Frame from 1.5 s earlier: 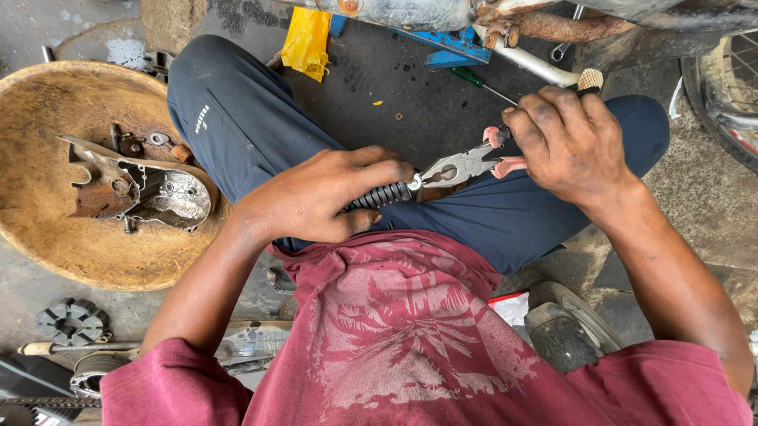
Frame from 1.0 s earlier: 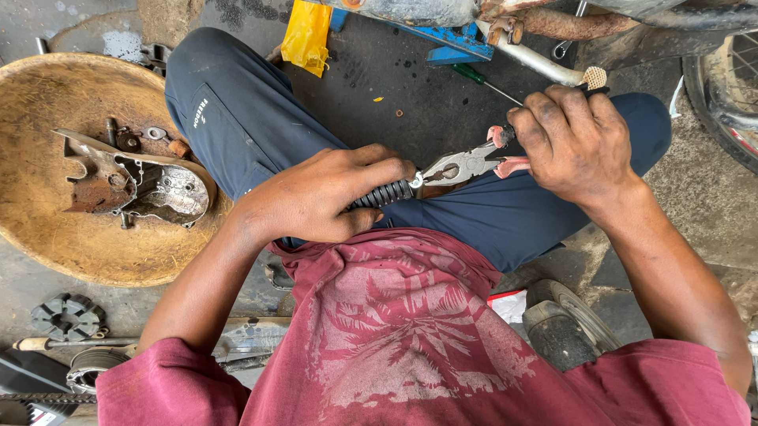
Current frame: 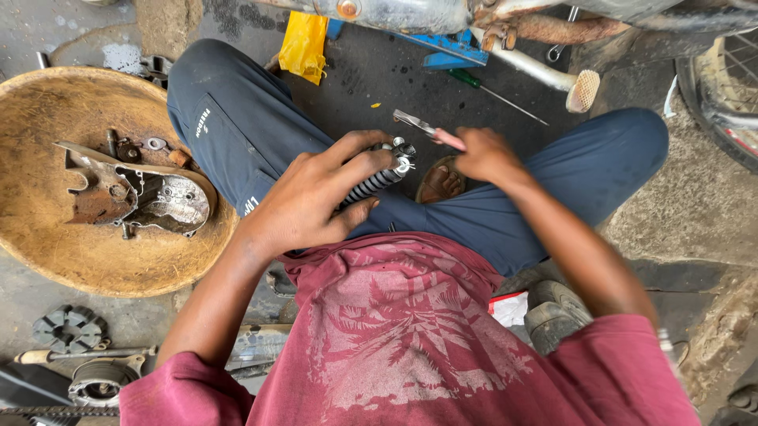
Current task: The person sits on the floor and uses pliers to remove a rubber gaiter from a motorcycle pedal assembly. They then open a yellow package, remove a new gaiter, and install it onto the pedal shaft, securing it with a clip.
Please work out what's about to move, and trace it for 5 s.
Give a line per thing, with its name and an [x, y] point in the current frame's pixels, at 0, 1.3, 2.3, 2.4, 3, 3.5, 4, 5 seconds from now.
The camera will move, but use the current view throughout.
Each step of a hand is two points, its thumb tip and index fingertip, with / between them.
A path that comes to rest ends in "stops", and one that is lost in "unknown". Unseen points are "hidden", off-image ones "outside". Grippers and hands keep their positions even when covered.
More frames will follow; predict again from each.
pliers with pink and black handles: [436, 134] [394, 114] stops
black ribbed rubber footpeg: [372, 179] [361, 171] [365, 209] [366, 210] [369, 221] [351, 190] [312, 176] [323, 164]
silver pivot pin: [403, 163] [392, 156] hidden hidden [393, 214] [380, 206] [369, 199] hidden
small silver washer: [402, 166] [392, 155] hidden hidden [395, 214] [370, 111] stops
thin wire cotter pin: hidden [393, 156] hidden hidden hidden hidden [349, 108] [349, 108]
left hand: [370, 207]/[390, 161] [363, 204]/[371, 136] [343, 231]/[363, 192] [344, 232]/[362, 195] [344, 243]/[367, 207] [364, 218]/[360, 164] [319, 191]/[306, 140] [341, 176]/[309, 134]
right hand: [465, 159]/[458, 142] [396, 166]/[402, 147] [401, 206]/[400, 194] [399, 212]/[402, 199] [407, 212]/[406, 204] [389, 112]/[394, 113] [372, 180]/[369, 181] [385, 159]/[379, 162]

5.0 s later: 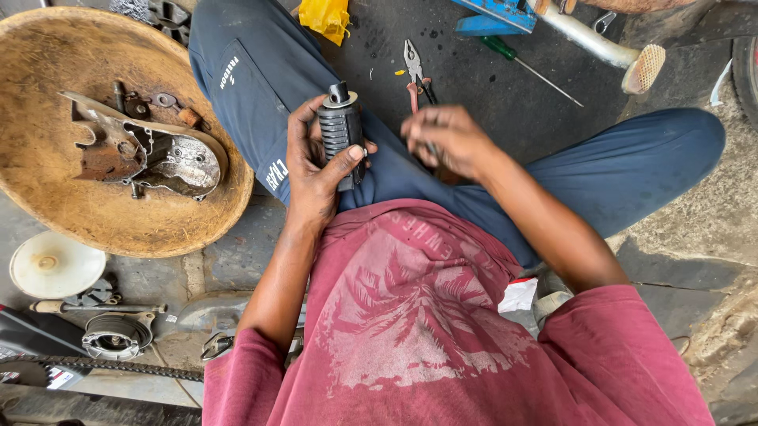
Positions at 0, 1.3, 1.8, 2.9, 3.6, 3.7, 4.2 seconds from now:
black ribbed rubber footpeg: [342, 134] [421, 79] [509, 68] [533, 64] [553, 72] [557, 73] [541, 78]
left hand: [361, 148]/[329, 100] [435, 102]/[418, 46] [509, 111]/[509, 25] [533, 107]/[512, 60] [552, 116]/[528, 74] [555, 117]/[532, 77] [537, 116]/[518, 72]
right hand: [406, 132]/[399, 135] [434, 93]/[445, 64] [526, 64]/[539, 39] [453, 74]/[434, 69] [399, 119]/[401, 113] [372, 134]/[370, 118] [513, 132]/[508, 124]

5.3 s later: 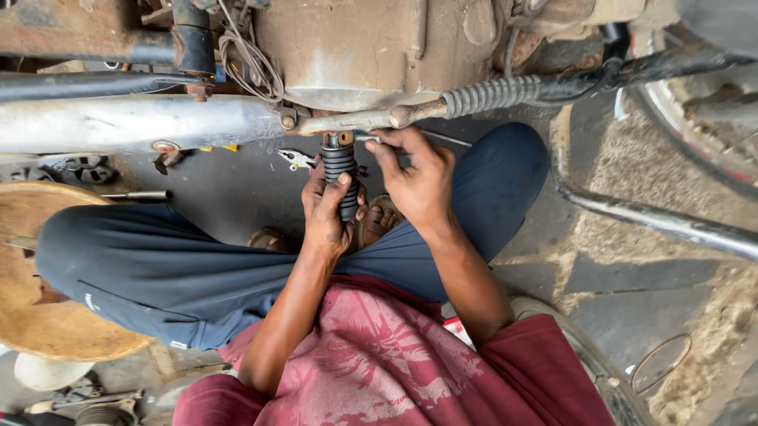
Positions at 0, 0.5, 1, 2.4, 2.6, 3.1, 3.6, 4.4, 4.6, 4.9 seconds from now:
black ribbed rubber footpeg: [340, 174] [345, 156] [344, 148] [336, 164] [337, 163] [332, 162] [334, 163] [340, 162] [341, 160] [345, 158]
silver pivot pin: [367, 138] [360, 123] [362, 107] [362, 130] [362, 127] [360, 129] [362, 132] [349, 125] stops
left hand: [344, 176]/[346, 161] [348, 157]/[350, 146] [340, 142]/[349, 136] [329, 157]/[338, 148] [329, 155]/[338, 148] [327, 156]/[335, 149] [330, 160]/[338, 146] [334, 155]/[344, 144] [338, 153]/[348, 142] [342, 150]/[349, 135]
right hand: [374, 142]/[382, 134] [366, 124]/[374, 116] [369, 107]/[375, 97] [369, 133]/[375, 126] [368, 133]/[373, 126] [368, 135]/[373, 127] [369, 136]/[374, 128] [357, 125]/[360, 118] [357, 124]/[360, 112] [358, 118]/[360, 111]

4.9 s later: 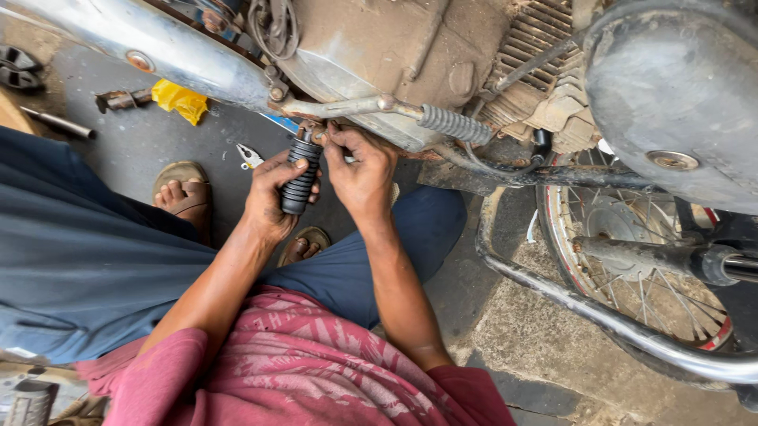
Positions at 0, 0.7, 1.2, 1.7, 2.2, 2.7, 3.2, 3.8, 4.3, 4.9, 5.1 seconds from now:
black ribbed rubber footpeg: [301, 173] [312, 169] [311, 172] [309, 180] [306, 184] [307, 200] [300, 180] [321, 171] [320, 173] [311, 173] [308, 172]
silver pivot pin: [322, 138] [329, 140] [331, 140] [367, 151] [332, 161] [344, 192] [349, 169] [354, 144] [352, 143] [346, 143] [344, 143]
left hand: [301, 163]/[312, 155] [321, 166]/[324, 158] [315, 167]/[324, 162] [303, 171]/[323, 163] [304, 179]/[324, 170] [318, 228]/[310, 169] [308, 182]/[315, 164] [324, 162]/[335, 157] [324, 158]/[336, 158] [313, 157]/[326, 156] [311, 157]/[324, 154]
right hand: [330, 138]/[334, 133] [334, 136]/[340, 134] [338, 145]/[344, 144] [358, 148]/[363, 141] [343, 167]/[341, 160] [347, 193]/[355, 188] [362, 178]/[368, 170] [365, 153]/[369, 145] [363, 150]/[366, 142] [354, 150]/[360, 142] [353, 151]/[359, 144]

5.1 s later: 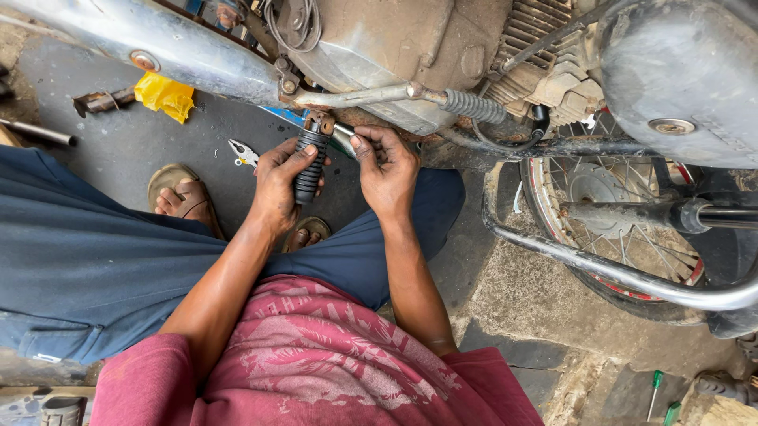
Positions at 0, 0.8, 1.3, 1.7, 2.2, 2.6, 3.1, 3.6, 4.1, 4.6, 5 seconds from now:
black ribbed rubber footpeg: [309, 162] [306, 166] [307, 166] [314, 166] [329, 164] [352, 157] [364, 155] [374, 175] [380, 171] stops
silver pivot pin: [343, 130] [339, 138] [329, 131] [335, 127] [348, 128] [388, 126] [412, 132] [416, 136] [423, 139] [421, 136] [414, 137]
left hand: [312, 147]/[322, 143] [304, 149]/[315, 150] [307, 150]/[317, 151] [315, 148]/[326, 150] [332, 148]/[341, 144] [358, 150]/[361, 138] [371, 161]/[368, 144] [369, 161]/[369, 150] [366, 138]/[390, 161] stops
right hand: [354, 137]/[358, 131] [343, 148]/[350, 139] [345, 134]/[343, 122] [354, 131]/[351, 115] [363, 127]/[365, 116] [383, 128]/[393, 115] [406, 134]/[416, 130] [418, 133]/[427, 134] [424, 141]/[434, 149] [427, 134]/[433, 139] [422, 129]/[430, 130]

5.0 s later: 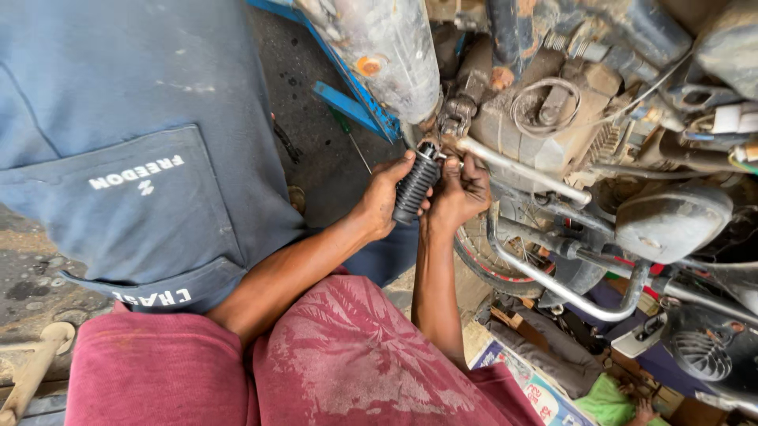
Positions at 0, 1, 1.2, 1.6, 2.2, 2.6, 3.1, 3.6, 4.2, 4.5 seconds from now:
black ribbed rubber footpeg: [416, 183] [428, 180] [409, 194] [394, 177] [371, 156] [376, 168] [376, 182] [378, 189] [381, 181] [361, 171]
silver pivot pin: [444, 156] [458, 157] [446, 153] [438, 149] [420, 143] [416, 141] [432, 160] [411, 176] [394, 183] [392, 179]
left hand: [409, 151]/[427, 169] [427, 168]/[416, 189] [409, 172]/[401, 193] [390, 152]/[391, 174] [362, 128]/[371, 144] [368, 137]/[387, 157] [371, 149]/[396, 149] [383, 161]/[393, 149] [394, 199]/[388, 160] [381, 174]/[369, 143]
right hand: [455, 154]/[459, 156] [466, 163]/[474, 165] [454, 162]/[462, 160] [451, 158]/[456, 148] [425, 155]/[435, 145] [427, 146]/[431, 140] [446, 169]/[449, 162] [413, 182]/[422, 178] [393, 185]/[404, 184] [417, 185]/[422, 179]

